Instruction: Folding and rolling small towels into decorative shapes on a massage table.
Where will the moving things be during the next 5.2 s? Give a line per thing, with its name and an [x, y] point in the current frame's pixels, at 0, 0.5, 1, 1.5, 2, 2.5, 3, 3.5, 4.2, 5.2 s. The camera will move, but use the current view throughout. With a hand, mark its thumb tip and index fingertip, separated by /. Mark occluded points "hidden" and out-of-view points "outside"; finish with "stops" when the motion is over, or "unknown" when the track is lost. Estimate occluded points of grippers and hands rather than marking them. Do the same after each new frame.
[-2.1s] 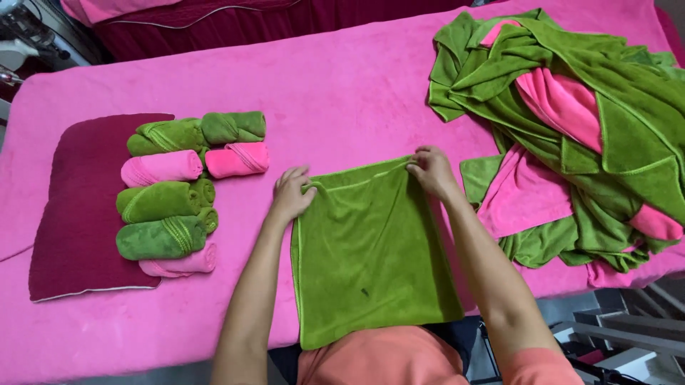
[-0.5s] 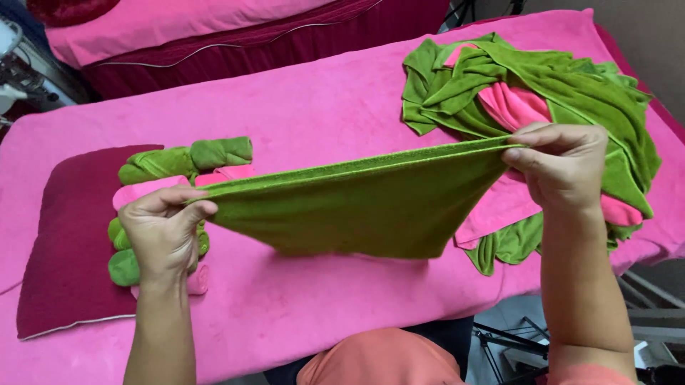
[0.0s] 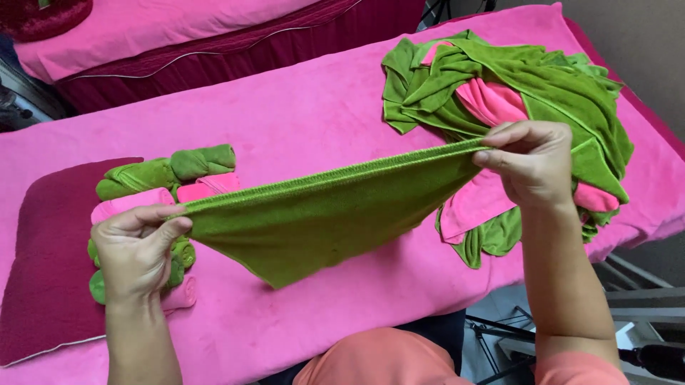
small green towel: [332, 217] [346, 247] [317, 164] [336, 225] [332, 226] [330, 227] [336, 231] stops
left hand: [188, 219]/[175, 207] [201, 234]/[199, 237] [212, 225]/[221, 213] [281, 325]/[292, 317] [325, 290]/[321, 284] [336, 299]/[290, 269] [344, 242]/[323, 214] [313, 209]/[305, 195] [292, 191]/[273, 179] [296, 196]/[266, 182]
right hand: [478, 161]/[490, 143] [472, 179]/[466, 172] [455, 157]/[454, 165] [428, 268]/[424, 268] [388, 254]/[396, 257] [381, 267]/[399, 234] [339, 232]/[335, 210] [346, 201]/[341, 186] [332, 176]/[336, 153] [336, 179]/[346, 156]

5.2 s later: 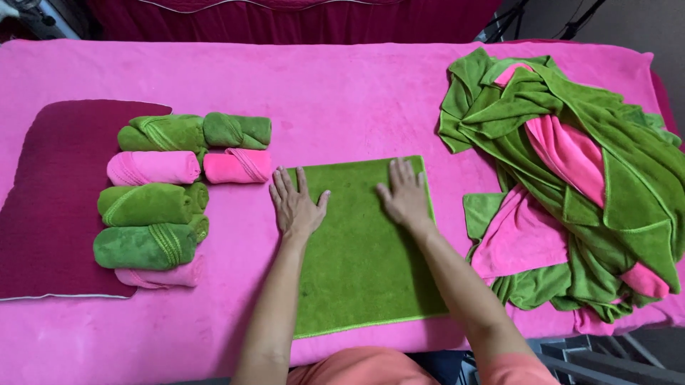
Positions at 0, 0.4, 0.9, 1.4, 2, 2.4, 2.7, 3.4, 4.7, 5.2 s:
small green towel: [359, 246] [364, 245] [360, 241] [362, 241] [366, 241] [366, 245] [368, 245] [387, 208] [378, 206] [386, 209]
left hand: [327, 193]/[298, 169] [324, 192]/[300, 170] [321, 305]/[300, 270] [306, 325]/[289, 321] [290, 322]/[281, 320] [277, 279]/[271, 284] [282, 205]/[285, 191] [285, 188]/[286, 180] [325, 191]/[307, 171] [329, 193]/[309, 167]
right hand: [374, 186]/[389, 163] [394, 179]/[412, 157] [401, 280]/[416, 244] [435, 317]/[445, 286] [299, 346]/[307, 327] [303, 329]/[301, 328] [300, 336]/[306, 334] [414, 174]/[415, 174] [363, 207]/[360, 184] [401, 307]/[407, 268]

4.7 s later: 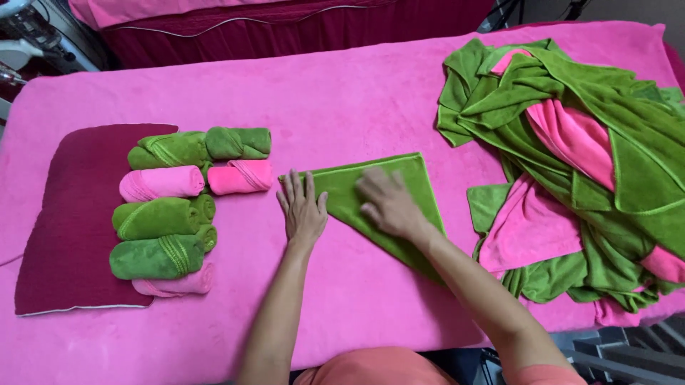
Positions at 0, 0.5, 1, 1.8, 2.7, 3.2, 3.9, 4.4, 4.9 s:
small green towel: [380, 203] [387, 206] [392, 208] [387, 215] [379, 259] [386, 264] [381, 259] stops
left hand: [326, 193]/[308, 175] [331, 194]/[310, 172] [315, 192]/[282, 196] [302, 198]/[291, 204] [342, 278]/[327, 252] [315, 265]/[300, 241] [333, 284]/[331, 256] [316, 280]/[314, 250] [377, 266]/[375, 250]
right hand: [364, 206]/[360, 183] [410, 302]/[413, 263] [447, 275]/[464, 269] [463, 291]/[468, 295] [365, 267]/[361, 233] [398, 205]/[395, 186] [398, 214]/[397, 192] [441, 309]/[452, 275] [398, 212]/[395, 192]

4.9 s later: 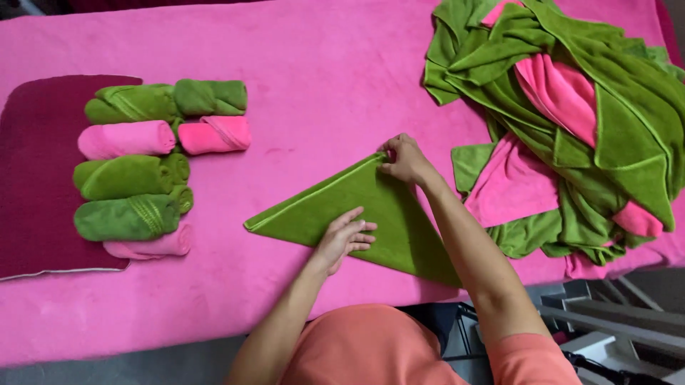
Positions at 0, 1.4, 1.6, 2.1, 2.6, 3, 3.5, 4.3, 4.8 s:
small green towel: [364, 217] [361, 228] [363, 228] [362, 227] [364, 228] [366, 227] [367, 227] [364, 229] [414, 243]
left hand: [361, 224]/[360, 209] [355, 240]/[343, 205] [356, 240]/[340, 210] [355, 240]/[338, 208] [372, 241]/[361, 203] [369, 250]/[349, 194] [334, 231]/[319, 193] [379, 273]/[371, 226] [385, 260]/[389, 240]
right hand: [383, 171]/[381, 151] [411, 226]/[402, 219] [412, 236]/[400, 215] [418, 224]/[406, 217] [373, 235]/[371, 210] [397, 245]/[416, 211] [424, 264]/[430, 234] [458, 279]/[450, 267] [500, 194]/[482, 183]

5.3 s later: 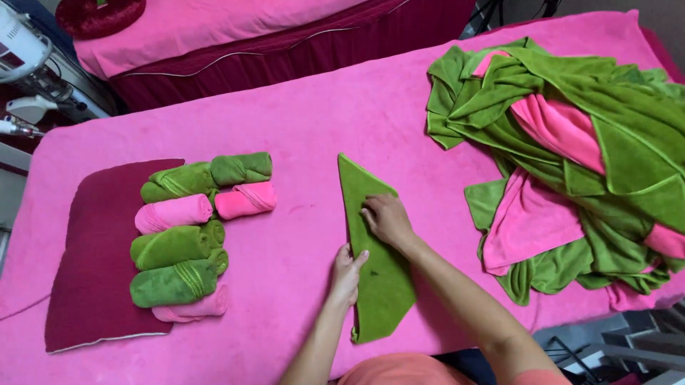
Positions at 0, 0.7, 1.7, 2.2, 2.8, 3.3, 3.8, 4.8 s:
small green towel: [377, 257] [379, 254] [380, 253] [380, 252] [381, 255] [378, 238] [378, 236] [378, 232]
left hand: [372, 250]/[360, 238] [362, 250]/[359, 242] [377, 346]/[376, 360] [379, 350]/[371, 374] [360, 344]/[374, 329] [364, 298]/[364, 292] [371, 298]/[367, 275] [369, 295]/[370, 268]
right hand: [361, 209]/[361, 202] [341, 192]/[337, 166] [360, 276]/[347, 244] [369, 329]/[350, 289] [395, 360]/[384, 354] [406, 320]/[408, 300] [402, 300]/[411, 302] [368, 321]/[370, 286]

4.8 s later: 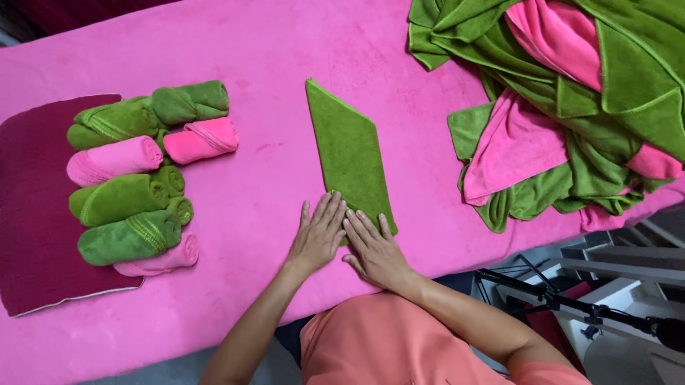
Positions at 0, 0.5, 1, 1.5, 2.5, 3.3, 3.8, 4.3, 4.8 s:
small green towel: [352, 166] [352, 170] [352, 168] [353, 167] [350, 158] [347, 151] [346, 148] [354, 178] [351, 175]
left hand: [345, 231]/[345, 204] [346, 222]/[331, 184] [356, 249]/[352, 213] [350, 237]/[351, 212] [345, 222]/[343, 200] [336, 196]/[330, 184] [334, 184]/[332, 177] [351, 232]/[343, 203] [343, 195]/[334, 189]
right hand: [344, 256]/[345, 223] [368, 258]/[376, 222] [363, 236]/[357, 232] [358, 237]/[353, 218] [356, 217]/[351, 212] [343, 199]/[342, 189] [343, 198]/[344, 180] [352, 229]/[355, 207] [349, 217]/[355, 192]

